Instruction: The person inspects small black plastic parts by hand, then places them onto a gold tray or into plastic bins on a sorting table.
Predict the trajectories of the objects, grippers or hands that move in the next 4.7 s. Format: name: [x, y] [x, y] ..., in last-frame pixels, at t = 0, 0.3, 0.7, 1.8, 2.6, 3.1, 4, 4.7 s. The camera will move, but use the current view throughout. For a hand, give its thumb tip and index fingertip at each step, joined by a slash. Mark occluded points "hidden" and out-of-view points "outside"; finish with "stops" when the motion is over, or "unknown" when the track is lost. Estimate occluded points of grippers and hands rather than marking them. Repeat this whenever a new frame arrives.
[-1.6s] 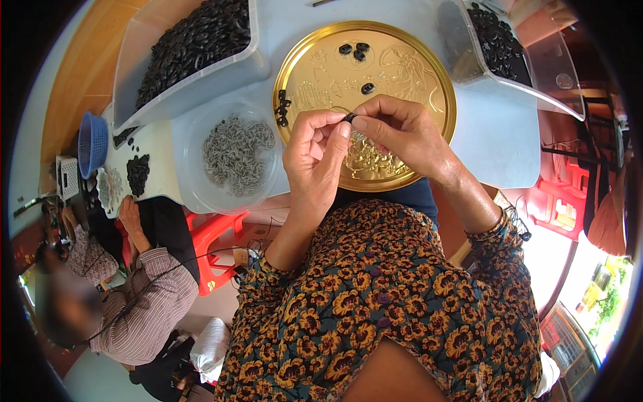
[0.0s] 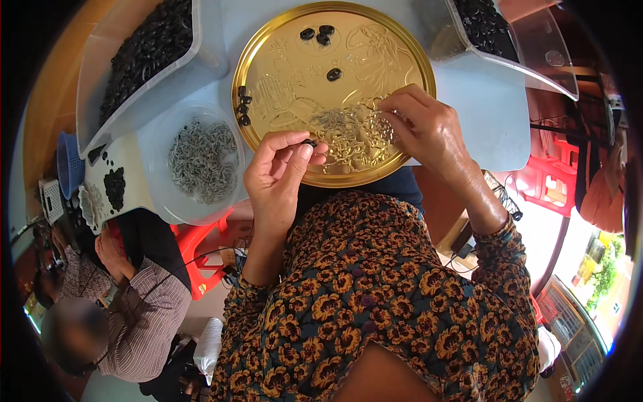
small black oval plastic part: [309, 144] [311, 141] [320, 129] [333, 115] stops
left hand: [307, 146]/[305, 133] [309, 144]/[305, 131] [316, 134]/[316, 119] [328, 122]/[319, 103] [325, 120]/[313, 97] stops
right hand: [392, 111]/[392, 106] [385, 111]/[381, 103] [375, 110]/[367, 100] [355, 105]/[344, 88] [351, 112]/[346, 93] [345, 114]/[339, 99] [347, 113]/[345, 93] [349, 112]/[339, 91]

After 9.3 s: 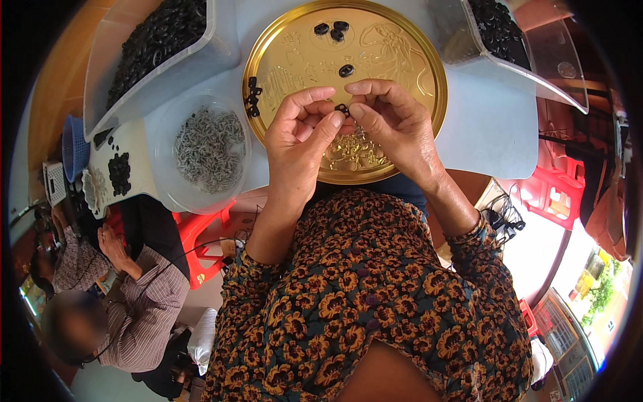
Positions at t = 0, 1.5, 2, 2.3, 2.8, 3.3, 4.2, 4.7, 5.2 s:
small black oval plastic part: [342, 111] [310, 147] [318, 142] [320, 133] [325, 129] [327, 113] [338, 109] [342, 107] [338, 103]
left hand: [339, 115]/[331, 91] [306, 153]/[303, 135] [313, 146]/[310, 131] [314, 138]/[313, 123] [319, 133]/[319, 119] [324, 117]/[322, 106] [336, 116]/[330, 99] [343, 118]/[335, 102] [336, 110]/[332, 96]
right hand: [360, 109]/[350, 90] [391, 98]/[393, 94] [364, 89]/[370, 88] [364, 85]/[367, 82] [360, 81]/[364, 79] [354, 97]/[348, 86] [358, 94]/[348, 102] [353, 100]/[352, 100] [363, 93]/[353, 86]

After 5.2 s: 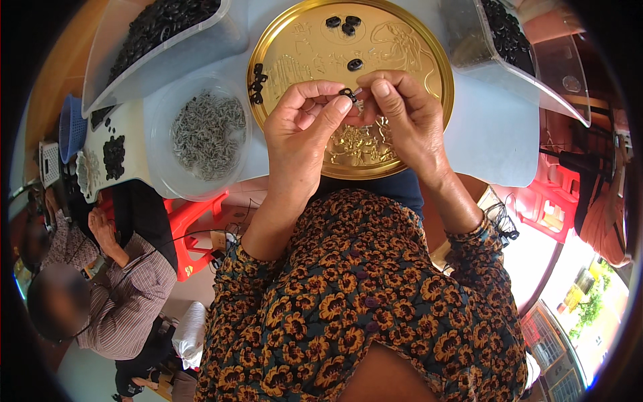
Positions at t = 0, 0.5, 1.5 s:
right hand: [373, 87]/[363, 80] [365, 102]/[359, 90] [366, 99]/[370, 96]

